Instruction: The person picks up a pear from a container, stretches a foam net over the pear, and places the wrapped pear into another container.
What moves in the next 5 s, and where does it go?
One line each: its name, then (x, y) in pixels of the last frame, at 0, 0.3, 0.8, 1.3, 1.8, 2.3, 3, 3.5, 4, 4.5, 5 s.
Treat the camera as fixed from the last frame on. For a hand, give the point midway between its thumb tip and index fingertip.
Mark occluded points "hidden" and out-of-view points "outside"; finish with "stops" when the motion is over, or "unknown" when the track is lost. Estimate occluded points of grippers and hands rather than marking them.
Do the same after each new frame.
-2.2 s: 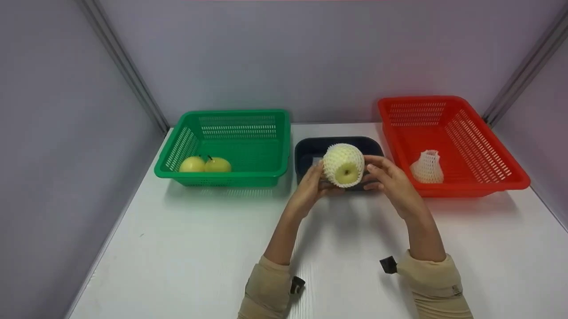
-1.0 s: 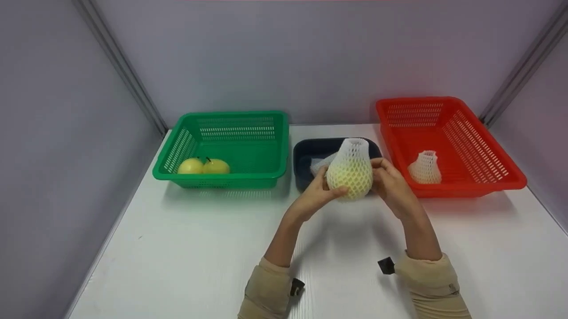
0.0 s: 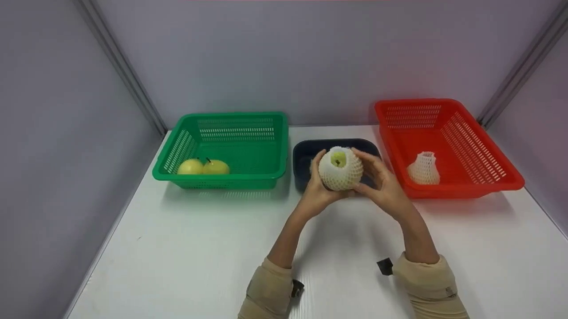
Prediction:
yellow pear: (340, 170) (344, 173) (351, 172) (355, 172) (352, 172) (348, 175) (344, 173) (342, 172) (343, 175) (350, 179) (372, 180)
white foam net: (340, 168) (343, 166) (349, 164) (352, 165) (349, 166) (345, 168) (341, 166) (339, 167) (340, 169) (351, 171) (373, 172)
left hand: (338, 172) (339, 177) (338, 173) (339, 176) (338, 173) (337, 171) (335, 173) (336, 172) (335, 171) (344, 176) (364, 175)
right hand: (354, 168) (353, 168) (366, 162) (370, 158) (369, 164) (362, 165) (358, 165) (359, 162) (349, 171) (353, 176) (374, 175)

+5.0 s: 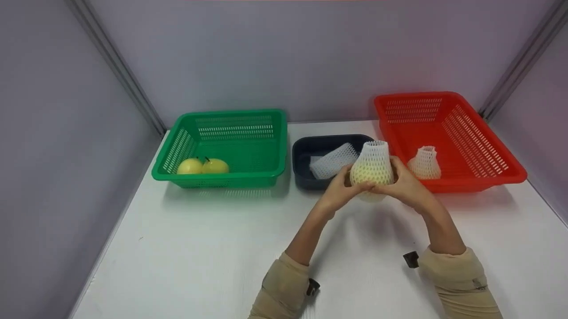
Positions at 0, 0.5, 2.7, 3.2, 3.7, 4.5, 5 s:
yellow pear: (372, 176) (415, 160) hidden hidden (457, 165) stops
white foam net: (373, 168) (421, 153) hidden hidden (460, 160) stops
left hand: (364, 172) (401, 181) (410, 175) (411, 175) (410, 175) (349, 151) (271, 153)
right hand: (374, 171) (422, 153) unknown

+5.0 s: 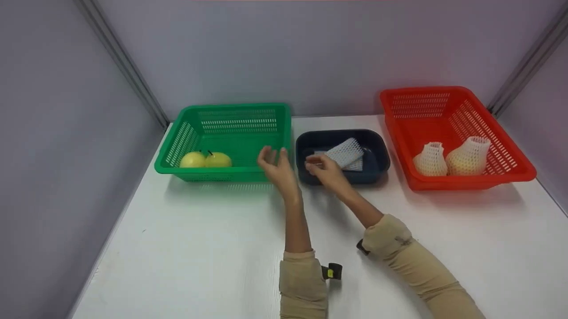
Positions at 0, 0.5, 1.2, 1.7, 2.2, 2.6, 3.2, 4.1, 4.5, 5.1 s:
yellow pear: (218, 161) (218, 161) (218, 161) (220, 159) (224, 157) (225, 155) (228, 155) (229, 138) (239, 134) (286, 146)
left hand: (275, 147) (257, 156) (212, 157) (220, 154) (228, 153) (227, 152) (229, 152) (229, 129) (239, 128) (286, 142)
right hand: (307, 161) (284, 158) (282, 159) (282, 160) (282, 159) (282, 159) (282, 159) (282, 159) (283, 158) (305, 152)

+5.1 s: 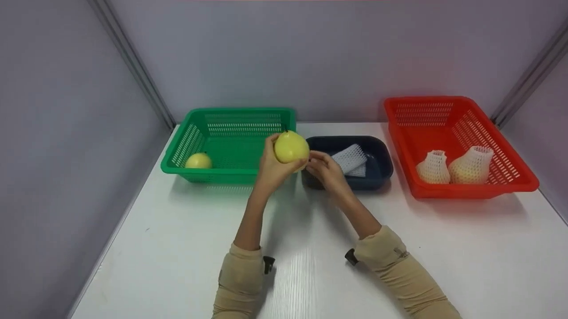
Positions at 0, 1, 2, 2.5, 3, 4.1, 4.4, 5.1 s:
yellow pear: (291, 149) (336, 182) (350, 205) (345, 221) (346, 225) stops
left hand: (291, 146) (340, 182) (346, 206) (339, 223) (339, 228) (319, 174) (308, 168) (306, 171)
right hand: (310, 156) (344, 180) (351, 204) (346, 218) (347, 224) (355, 199) (359, 175) (346, 159)

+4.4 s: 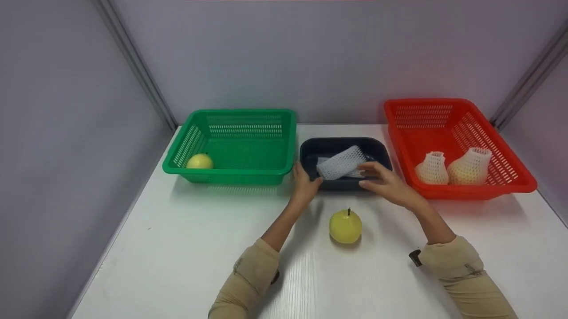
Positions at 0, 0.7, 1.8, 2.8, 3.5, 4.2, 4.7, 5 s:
white foam net: (341, 163) (338, 164) (363, 140) (364, 155) (357, 159) (341, 162) (347, 162) (348, 164)
left hand: (308, 169) (306, 172) (310, 164) (348, 171) (339, 169) stops
right hand: (358, 175) (345, 160) (367, 147) (365, 158) (360, 161) (354, 166) (358, 163) (359, 164)

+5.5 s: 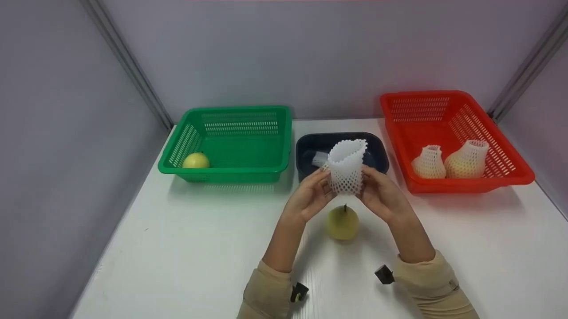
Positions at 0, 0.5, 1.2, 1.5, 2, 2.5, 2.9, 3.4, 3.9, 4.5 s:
white foam net: (346, 167) (348, 187) (344, 201) (344, 202) (345, 209) stops
left hand: (331, 169) (327, 184) (327, 202) (326, 207) (328, 206) (328, 211) (325, 205) (339, 210) (339, 218) (340, 222)
right hand: (356, 163) (355, 181) (353, 198) (355, 203) (355, 205) (356, 206) (359, 206) (349, 210) (346, 214) (350, 219)

